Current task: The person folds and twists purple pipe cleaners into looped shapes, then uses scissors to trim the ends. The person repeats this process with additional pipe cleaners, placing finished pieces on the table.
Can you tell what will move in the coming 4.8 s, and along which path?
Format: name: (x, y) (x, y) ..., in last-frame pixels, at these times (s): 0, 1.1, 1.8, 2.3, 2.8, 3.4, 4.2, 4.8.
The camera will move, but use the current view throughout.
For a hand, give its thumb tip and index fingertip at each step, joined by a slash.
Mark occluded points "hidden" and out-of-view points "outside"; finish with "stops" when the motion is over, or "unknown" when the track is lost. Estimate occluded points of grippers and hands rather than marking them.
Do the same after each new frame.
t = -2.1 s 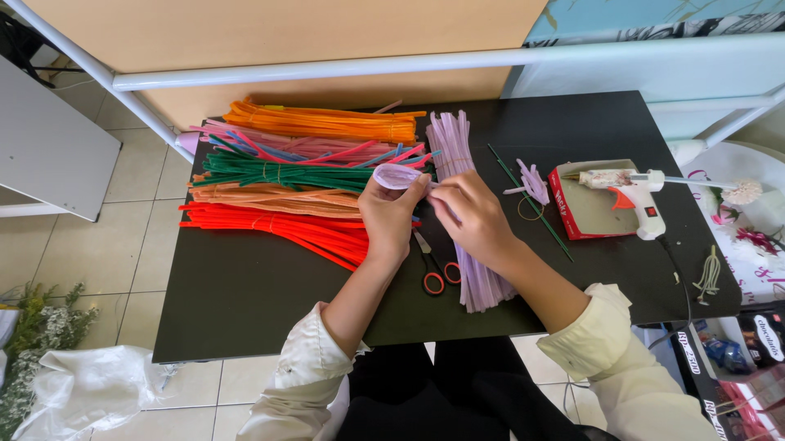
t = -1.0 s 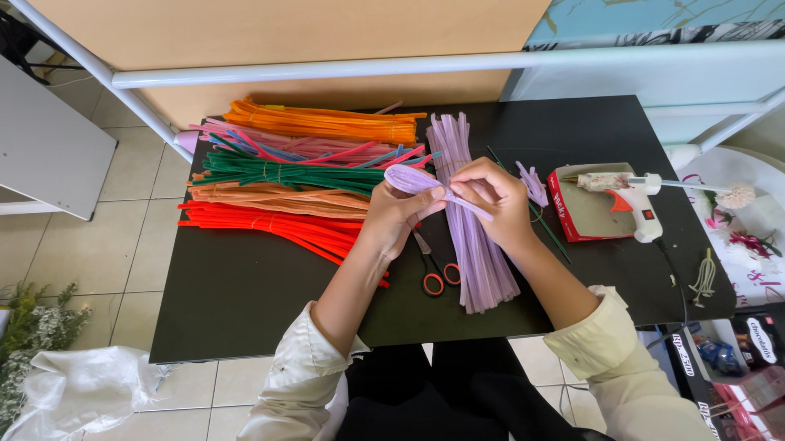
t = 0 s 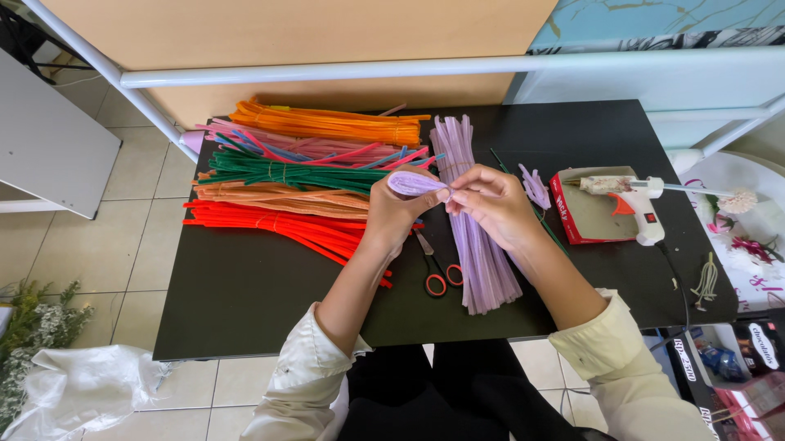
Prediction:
purple pipe cleaner petal: (420, 185) (415, 186) (423, 197) (425, 182) (427, 182) (428, 187) (431, 192) (429, 198)
left hand: (453, 192)/(442, 182) (446, 188)/(434, 179) (443, 206)/(440, 196) (448, 200)/(431, 175) (450, 198)/(435, 173) (418, 172)/(426, 174) (419, 172)/(424, 181) (417, 173)/(430, 169)
right hand: (455, 196)/(454, 188) (445, 192)/(447, 186) (449, 202)/(450, 201) (451, 200)/(450, 197) (450, 200)/(446, 187) (451, 196)/(447, 201) (449, 200)/(449, 208) (442, 206)/(443, 215)

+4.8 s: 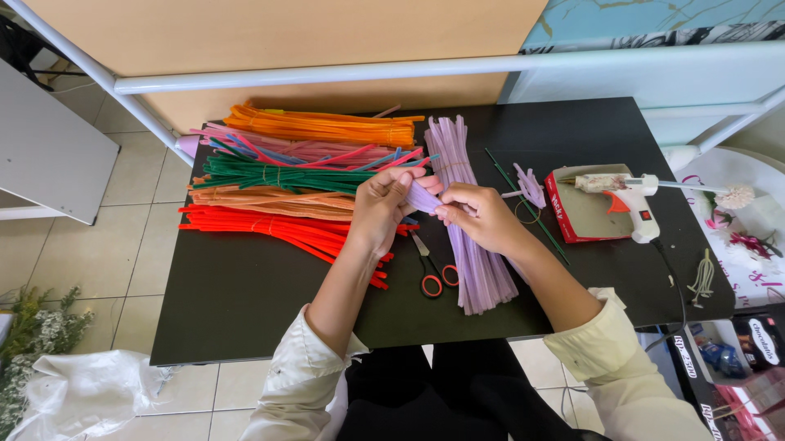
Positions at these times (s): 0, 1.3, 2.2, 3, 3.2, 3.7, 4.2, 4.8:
purple pipe cleaner petal: (423, 198) (430, 190) (431, 184) (429, 184) (429, 176) (425, 185) (426, 190) (438, 189)
left hand: (410, 175)/(423, 170) (425, 177)/(429, 166) (415, 183)/(415, 182) (413, 178)/(414, 175) (421, 175)/(416, 152) (416, 181)/(418, 178) (409, 175)/(424, 162) (429, 191)/(445, 175)
right hand: (437, 207)/(438, 216) (439, 200)/(440, 210) (452, 189)/(452, 194) (451, 190)/(452, 195) (452, 190)/(449, 192) (447, 196)/(445, 202) (444, 201)/(442, 205) (456, 187)/(455, 194)

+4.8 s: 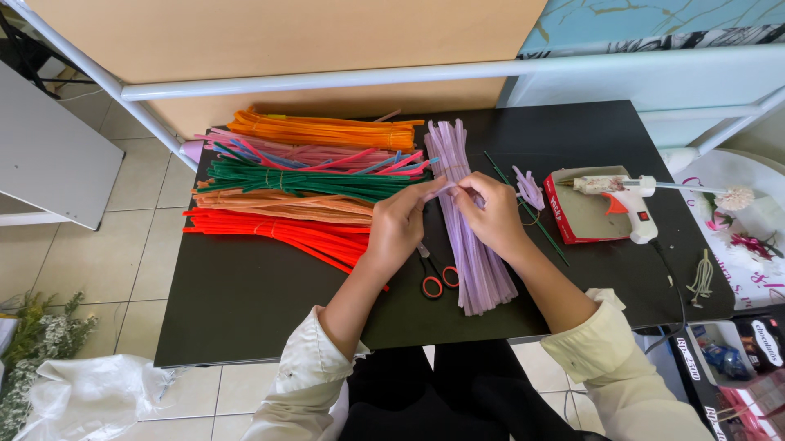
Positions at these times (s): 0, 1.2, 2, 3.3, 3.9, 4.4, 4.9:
left hand: (429, 193)/(444, 177) (437, 195)/(451, 169) (439, 194)/(450, 175) (443, 200)/(441, 191) (445, 214)/(442, 208) (445, 209)/(444, 200) (442, 215)/(443, 203)

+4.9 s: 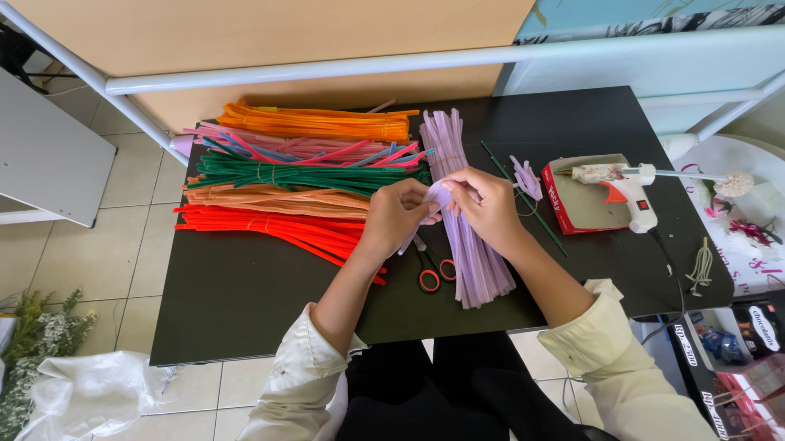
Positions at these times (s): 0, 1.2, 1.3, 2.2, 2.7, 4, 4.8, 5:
purple pipe cleaner petal: (438, 195) (446, 174) (446, 178) (469, 170) (527, 135) (485, 158) (489, 163) (489, 163)
left hand: (439, 209)/(440, 196) (440, 198)/(437, 189) (439, 197)/(437, 189) (441, 193)/(446, 208) (427, 193)/(438, 192) (429, 199)/(441, 188) (459, 222)/(452, 193) (443, 216)/(446, 209)
right hand: (448, 182)/(442, 185) (452, 175)/(450, 157) (451, 175)/(446, 176) (453, 176)/(449, 177) (509, 144)/(502, 141) (499, 161)/(504, 160) (479, 196)/(481, 177) (465, 207)/(461, 189)

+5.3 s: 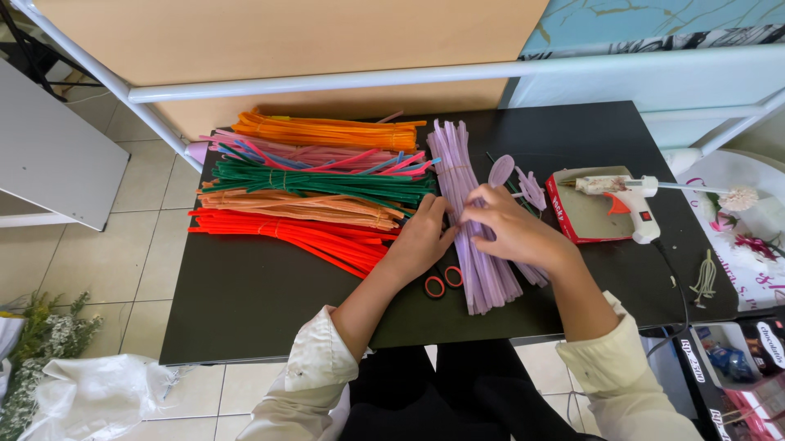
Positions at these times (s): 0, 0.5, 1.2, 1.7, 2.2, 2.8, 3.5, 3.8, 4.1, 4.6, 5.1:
single purple pipe cleaner: hidden (472, 245) (481, 273) (555, 259) (447, 232) (435, 213) (443, 218) (441, 221) (439, 225) (431, 226) (426, 229)
bundle of purple pipe cleaners: (469, 217) (469, 217) (477, 234) stops
left hand: (455, 231)/(451, 214) (457, 231)/(457, 205) (461, 226)/(457, 201) (458, 216)/(452, 181) (383, 165)/(405, 154) (427, 184)/(441, 168) (443, 200)/(460, 185) (445, 202)/(462, 219) (442, 204)/(459, 193) (446, 193)/(445, 188) (446, 197)/(447, 189)
right hand: (477, 243)/(461, 223) (473, 272)/(473, 276) (495, 348)/(485, 349) (688, 369)/(648, 330) (489, 258)/(473, 246) (437, 182)/(437, 181) (450, 179)/(446, 170) (452, 182)/(442, 163) (458, 187)/(448, 176) (453, 198)/(445, 178) (456, 194)/(450, 181)

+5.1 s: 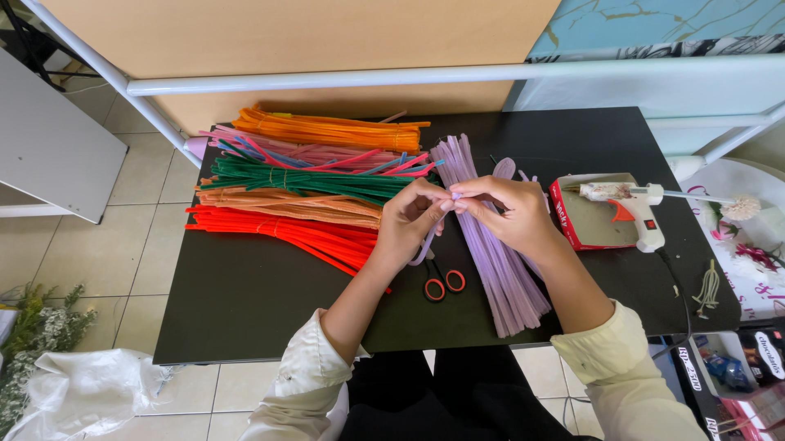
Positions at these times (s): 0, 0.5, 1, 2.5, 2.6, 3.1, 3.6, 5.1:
single purple pipe cleaner: (429, 234) (430, 240) (434, 243) (425, 244) (441, 213) (493, 165) (421, 176) (413, 190)
left hand: (451, 201)/(451, 194) (449, 206)/(449, 200) (451, 211)/(452, 205) (456, 217)/(457, 208) (461, 216)/(463, 193) (445, 204)/(444, 196) (422, 195)/(410, 166) (423, 205)/(417, 191)
right hand: (460, 199)/(455, 186) (456, 198)/(454, 190) (456, 207)/(458, 198) (465, 208)/(463, 206) (470, 197)/(468, 196) (558, 139)/(555, 132) (468, 181)/(462, 177) (473, 176)/(466, 179)

